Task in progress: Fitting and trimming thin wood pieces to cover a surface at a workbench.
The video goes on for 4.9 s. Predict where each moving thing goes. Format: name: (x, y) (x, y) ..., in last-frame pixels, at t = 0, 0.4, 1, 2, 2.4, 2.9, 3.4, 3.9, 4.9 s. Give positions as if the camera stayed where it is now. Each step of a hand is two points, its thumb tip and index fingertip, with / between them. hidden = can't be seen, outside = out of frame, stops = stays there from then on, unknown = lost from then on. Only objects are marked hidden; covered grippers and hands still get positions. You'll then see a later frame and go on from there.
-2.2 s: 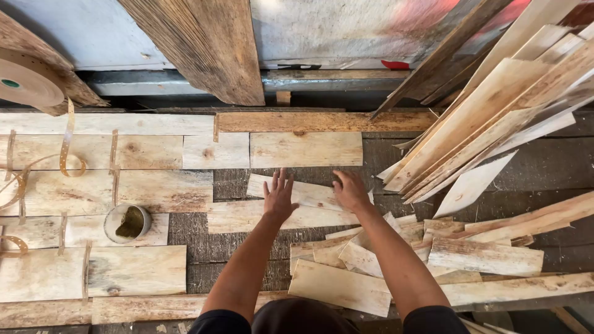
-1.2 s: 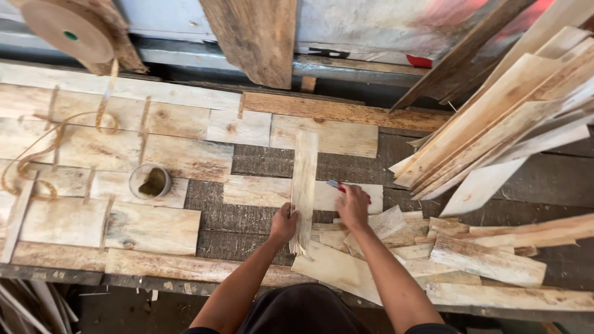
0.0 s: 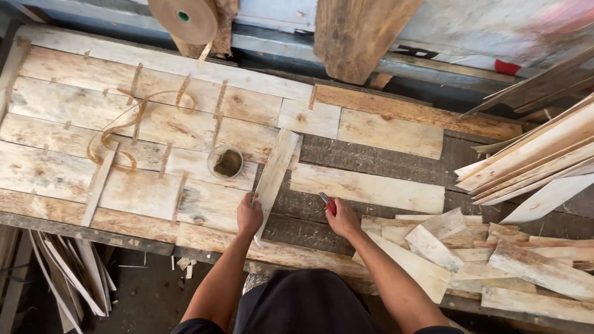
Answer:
narrow wood veneer strip with frayed end: (274, 183) (245, 176) (228, 168) stops
long wide pale veneer strip: (368, 188) (368, 188) (363, 191) (368, 197) (373, 204) (368, 181) (341, 153) (336, 197) (303, 180)
red utility knife: (329, 204) (313, 201) (324, 182) (336, 198) (348, 208) (354, 224) (361, 187) (350, 188) (333, 193)
left hand: (255, 201)/(255, 195) (228, 197)/(229, 190) (241, 195)/(236, 188) (296, 189)/(288, 188) (302, 196)/(301, 200) (282, 203)/(287, 203) (279, 223)/(281, 221) (265, 208)/(259, 199) (289, 162)/(275, 152)
right hand: (326, 211)/(334, 208) (311, 208)/(316, 207) (318, 194)/(330, 172) (333, 202)/(336, 188) (343, 206)/(345, 206) (358, 208)/(353, 207) (351, 185)/(357, 179) (347, 190)/(351, 191) (326, 193)/(328, 201)

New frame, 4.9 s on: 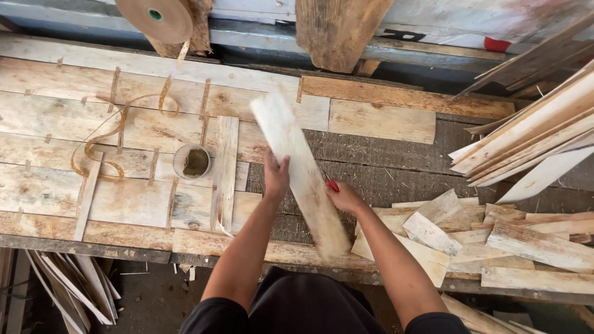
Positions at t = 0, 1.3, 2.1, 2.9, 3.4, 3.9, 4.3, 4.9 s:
long wide pale veneer strip: (301, 174) (264, 190) (265, 190) (265, 189) (264, 190) (266, 190) (270, 187) (296, 168)
red utility knife: (332, 186) (354, 190) (346, 194) (352, 193) (372, 190) (369, 188) (375, 187) (396, 182)
left hand: (286, 157)/(271, 148) (308, 199)/(326, 188) (308, 198)/(327, 186) (308, 200)/(326, 187) (307, 200)/(326, 187) (319, 207)/(328, 174) (323, 202)/(339, 172) (349, 196)/(370, 165)
right hand: (325, 186)/(328, 194) (359, 194)/(354, 188) (351, 196)/(344, 193) (358, 193)/(352, 192) (378, 191)/(371, 188) (373, 190)/(371, 189) (379, 188)/(376, 189) (397, 183)/(391, 186)

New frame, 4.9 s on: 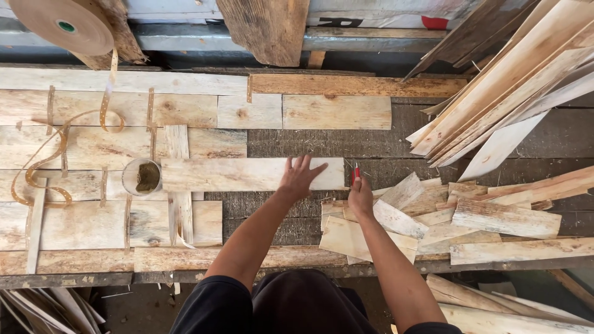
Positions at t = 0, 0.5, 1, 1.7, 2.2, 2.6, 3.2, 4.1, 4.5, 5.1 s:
long wide pale veneer strip: (252, 174) (212, 161) (211, 172) stops
red utility knife: (357, 175) (322, 176) (316, 184) (318, 187) (310, 178) (303, 176) (301, 176) (302, 178) (302, 180) (302, 185)
left hand: (310, 196)/(327, 162) (279, 182)/(285, 150) (276, 193)/(287, 162) (285, 191)/(295, 171) (284, 192)/(295, 171) (277, 191)/(294, 171) (273, 191)/(294, 171) stops
right hand: (358, 177)/(354, 180) (321, 184)/(322, 178) (312, 189)/(318, 180) (311, 197)/(324, 181) (303, 191)/(317, 173) (297, 188)/(310, 170) (295, 191)/(309, 168) (295, 191)/(311, 170) (296, 193)/(310, 173) (294, 200)/(310, 179)

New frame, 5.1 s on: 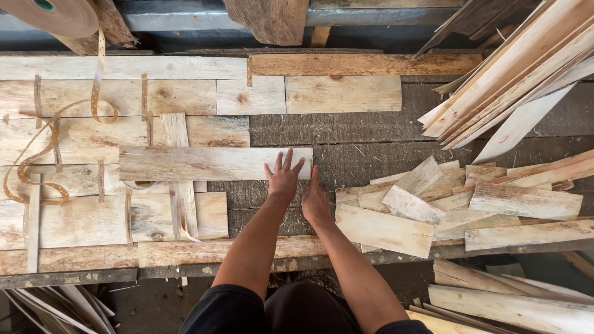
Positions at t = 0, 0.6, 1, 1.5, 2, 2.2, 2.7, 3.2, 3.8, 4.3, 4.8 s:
red utility knife: (313, 173) (312, 186) (318, 195) (314, 164) (313, 161) (313, 161) (312, 166) (317, 187) (312, 162) (312, 160) (313, 171)
left hand: (282, 181)/(304, 158) (282, 180)/(303, 157) (297, 179)/(304, 158) (297, 181)/(303, 158) (297, 182)/(303, 158) (295, 183)/(303, 159) (295, 179)/(302, 158) stops
right hand: (305, 188)/(321, 166) (304, 204)/(321, 181) (314, 208)/(327, 187) (309, 175)/(322, 155) (308, 174)/(321, 154) (307, 173)/(321, 153) (306, 177)/(319, 158) (312, 200)/(325, 178) (311, 170)/(321, 150) (309, 170)/(321, 150) (309, 187)/(322, 163)

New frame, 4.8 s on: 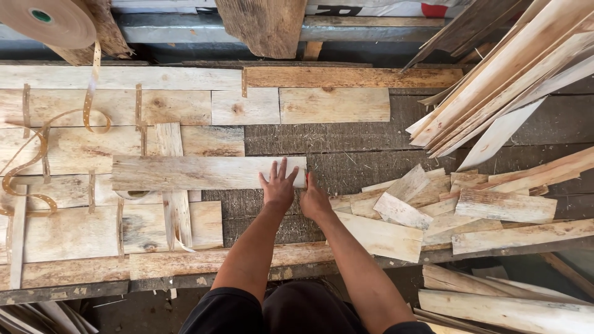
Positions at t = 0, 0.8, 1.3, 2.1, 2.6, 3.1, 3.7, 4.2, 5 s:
red utility knife: (307, 179) (307, 167) (306, 172) (307, 193) (307, 194) (306, 194) (306, 198) (306, 207) (306, 200)
right hand: (303, 194)/(315, 171) (305, 175)/(315, 158) (304, 181)/(314, 160) (302, 209)/(316, 187) (301, 210)/(317, 189) (301, 211)/(315, 190) (300, 214)/(314, 192) (303, 220)/(315, 201) (299, 215)/(314, 194)

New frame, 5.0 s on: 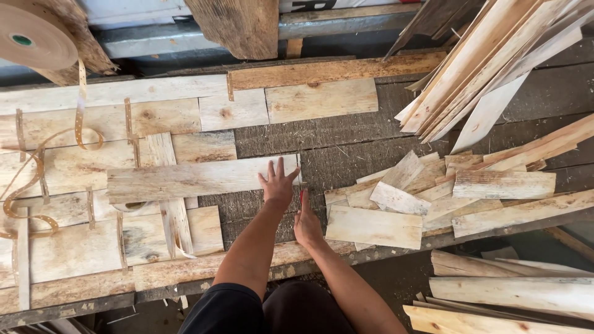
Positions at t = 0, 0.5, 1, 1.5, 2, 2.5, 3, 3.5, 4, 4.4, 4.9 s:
red utility knife: (302, 198) (303, 195) (302, 191) (301, 190) (302, 190) (302, 190) (314, 200) (305, 159) (310, 162) (303, 203) (300, 235)
thin veneer offcut sliver: hidden hidden hidden hidden hidden hidden (300, 169) (299, 164) (304, 169) (298, 217) hidden
left hand: (280, 185)/(299, 168) (279, 184)/(299, 167) (280, 185)/(299, 167) (280, 184)/(299, 167) (281, 184)/(298, 167) (281, 183)/(298, 168) (286, 184)/(295, 167) (292, 182)/(287, 183) (285, 181)/(285, 182) (287, 225)/(287, 226) (245, 213)/(247, 216)
right hand: (296, 212)/(309, 191) (300, 208)/(312, 187) (300, 205)/(312, 184) (300, 204)/(312, 183) (299, 203)/(310, 183) (297, 203)/(310, 182) (311, 210)/(319, 194) (298, 173)/(309, 168) (305, 179)/(314, 173) (302, 220)/(305, 216) (295, 247)/(302, 253)

